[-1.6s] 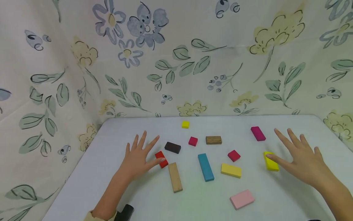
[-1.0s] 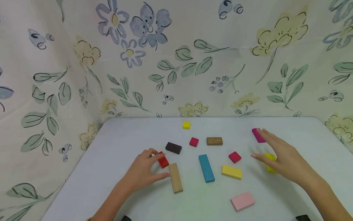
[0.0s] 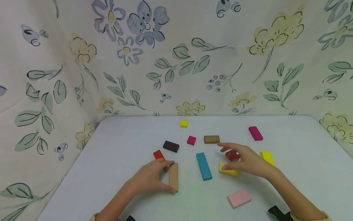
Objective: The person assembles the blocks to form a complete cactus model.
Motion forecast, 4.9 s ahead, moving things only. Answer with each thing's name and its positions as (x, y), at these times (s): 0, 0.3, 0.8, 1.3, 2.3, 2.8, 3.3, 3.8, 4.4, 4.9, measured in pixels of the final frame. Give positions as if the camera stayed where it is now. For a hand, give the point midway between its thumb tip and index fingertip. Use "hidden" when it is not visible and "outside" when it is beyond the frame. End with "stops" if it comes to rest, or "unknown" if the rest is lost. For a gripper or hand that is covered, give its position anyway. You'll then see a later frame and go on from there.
long light wooden block: (174, 177) (174, 178) (174, 177) (178, 179) (188, 186) (196, 188) (196, 188) (197, 189) stops
left hand: (175, 178) (176, 179) (174, 178) (178, 180) (189, 187) (196, 189) (196, 182) (196, 184) stops
right hand: (220, 157) (213, 160) (207, 162) (206, 165) (206, 164) (207, 164) (207, 162) (206, 160) (203, 160) (199, 162)

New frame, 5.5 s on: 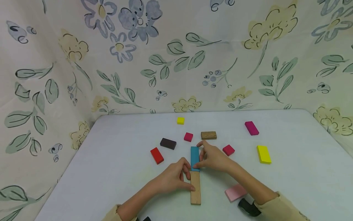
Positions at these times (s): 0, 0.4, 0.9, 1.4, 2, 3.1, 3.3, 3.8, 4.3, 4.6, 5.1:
right hand: (194, 158) (194, 158) (197, 156) (206, 153) (221, 143) (227, 151) (228, 152) stops

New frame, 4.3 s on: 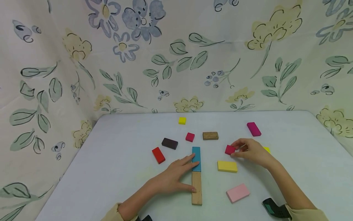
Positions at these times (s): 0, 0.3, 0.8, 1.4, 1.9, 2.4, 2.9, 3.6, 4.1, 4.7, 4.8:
small crimson square block: (230, 150) (230, 150) (230, 149) (226, 144) (214, 141) (203, 141) (198, 142) (196, 143) stops
right hand: (232, 153) (232, 153) (232, 152) (227, 147) (215, 143) (204, 143) (199, 144) (197, 144) stops

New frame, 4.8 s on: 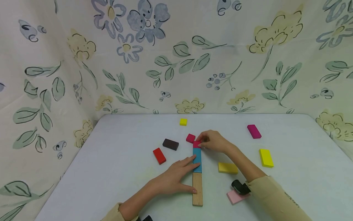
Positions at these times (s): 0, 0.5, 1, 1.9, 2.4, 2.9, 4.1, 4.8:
light pink rectangular block: (237, 196) (237, 196) (237, 196) (237, 196) (237, 196) (239, 195) (229, 178) (219, 160)
right hand: (197, 145) (198, 144) (205, 142) (228, 168) (235, 186) (237, 196) (227, 179) (216, 161)

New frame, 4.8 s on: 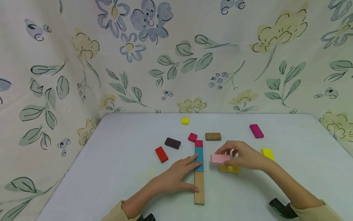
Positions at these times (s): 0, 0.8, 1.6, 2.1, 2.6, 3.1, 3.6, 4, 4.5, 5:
light pink rectangular block: (221, 159) (214, 150) (212, 151) stops
right hand: (218, 160) (212, 152) (209, 152) (208, 153) (207, 146) (201, 142) (200, 143) (198, 143) (198, 143) (200, 142)

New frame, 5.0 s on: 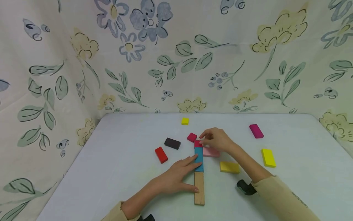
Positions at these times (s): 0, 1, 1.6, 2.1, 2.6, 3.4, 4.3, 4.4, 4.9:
right hand: (200, 142) (211, 137) (213, 137) (214, 137) stops

